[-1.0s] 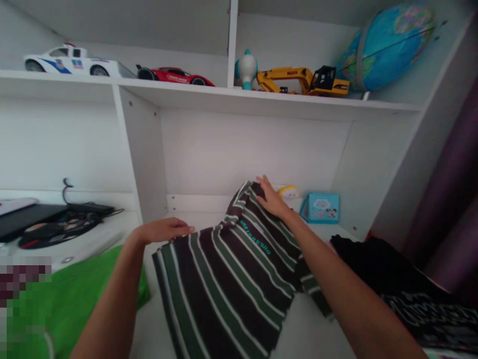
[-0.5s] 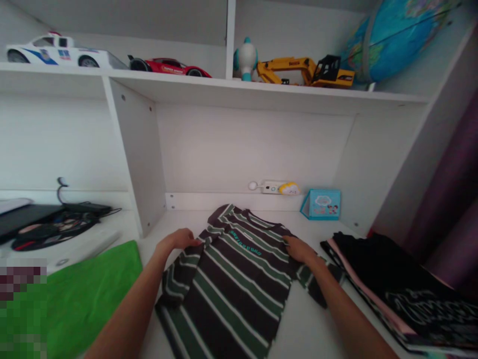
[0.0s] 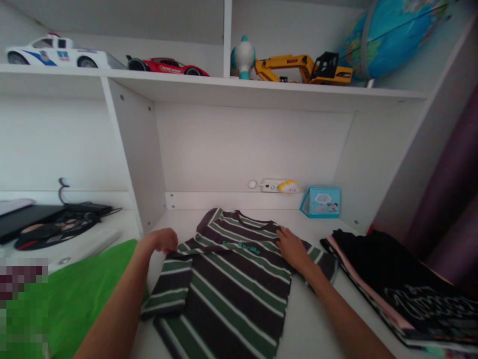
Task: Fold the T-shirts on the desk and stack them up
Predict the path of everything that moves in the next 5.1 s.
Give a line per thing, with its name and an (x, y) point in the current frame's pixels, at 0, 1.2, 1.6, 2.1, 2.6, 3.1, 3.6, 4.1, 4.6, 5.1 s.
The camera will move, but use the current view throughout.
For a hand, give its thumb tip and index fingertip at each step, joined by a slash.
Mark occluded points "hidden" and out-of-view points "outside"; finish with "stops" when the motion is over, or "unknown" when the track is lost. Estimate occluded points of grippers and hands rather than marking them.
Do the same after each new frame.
brown and green striped T-shirt: (233, 281) (245, 283) (244, 286) (246, 287) (247, 285) (263, 232) (275, 165) (273, 246) (253, 180) (255, 285)
left hand: (177, 247)/(177, 247) (193, 231)/(192, 221) (205, 239)/(206, 228) (196, 233)/(198, 226) (196, 225)/(200, 219) (290, 262)/(285, 241) (184, 154)/(185, 156) (162, 120)/(160, 126) (152, 151)/(159, 151) (234, 288)/(243, 283)
right hand: (277, 244)/(276, 232) outside/(286, 307) outside/(285, 342) outside (186, 324)/(182, 321) (248, 160)/(246, 158) unknown

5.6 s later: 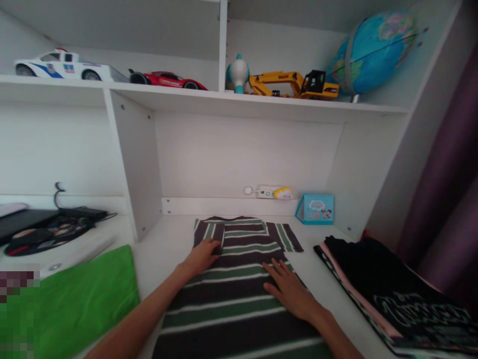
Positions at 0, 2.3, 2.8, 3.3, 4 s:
brown and green striped T-shirt: (240, 284) (259, 282) (255, 279) (255, 279) hidden
left hand: (218, 259)/(223, 248) (228, 216)/(226, 214) (230, 241)/(223, 228) (231, 245)/(231, 234) unknown

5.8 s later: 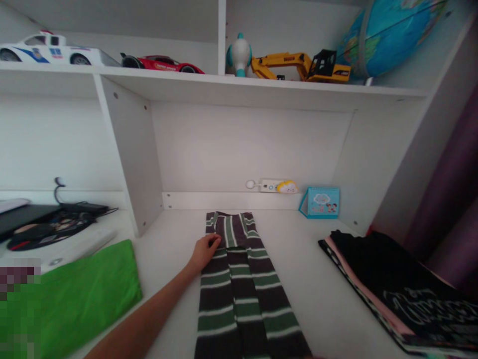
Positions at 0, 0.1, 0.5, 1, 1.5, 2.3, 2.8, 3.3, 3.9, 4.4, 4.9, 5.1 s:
brown and green striped T-shirt: (239, 279) (239, 279) (239, 272) (239, 267) (234, 266) (231, 270) (231, 270) (237, 270) (238, 266) (238, 264) (241, 275) (241, 275)
left hand: (220, 239)/(223, 241) (220, 242)/(223, 241) (218, 243)/(224, 239) (219, 242)/(224, 234) (219, 244)/(223, 237) (219, 244)/(222, 235) (222, 246)/(224, 238) (224, 247)/(222, 235) (210, 215)/(209, 211) (207, 213)/(206, 210) (228, 228)/(223, 217) (236, 244)/(234, 229)

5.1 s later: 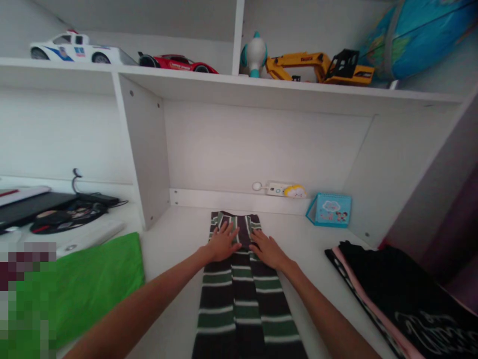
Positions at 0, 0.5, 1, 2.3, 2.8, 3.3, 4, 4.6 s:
brown and green striped T-shirt: (242, 277) hidden hidden (240, 268) (242, 262) (247, 282) (237, 292) (238, 286)

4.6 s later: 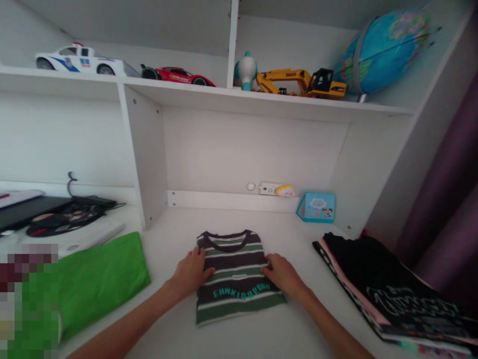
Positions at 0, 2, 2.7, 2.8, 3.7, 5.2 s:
brown and green striped T-shirt: (236, 276) hidden (383, 273) stops
green T-shirt with beer mug print: (86, 282) (86, 282) (196, 261) (228, 258) (255, 280) (248, 265)
left hand: (213, 268)/(207, 252) (199, 246)/(199, 238) (220, 248)/(223, 248) (245, 268)/(252, 264) (236, 257)/(241, 253) (189, 290)/(201, 274)

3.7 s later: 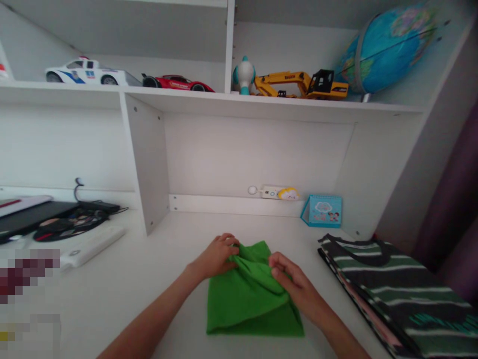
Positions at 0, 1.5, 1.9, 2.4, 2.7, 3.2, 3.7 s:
green T-shirt with beer mug print: (252, 292) (247, 275) (247, 273) (236, 268) (239, 274) (238, 271) (239, 282)
left hand: (235, 265)/(241, 260) (185, 300)/(199, 283) (218, 260)/(221, 248) (211, 271)/(211, 251) (178, 323)/(188, 308) (167, 309)/(183, 298) outside/(163, 345)
right hand: (272, 269)/(272, 273) (335, 309)/(311, 281) (280, 282)/(278, 263) (283, 329)/(271, 298) (318, 340)/(309, 317) (312, 299)/(309, 296) (347, 356)/(335, 347)

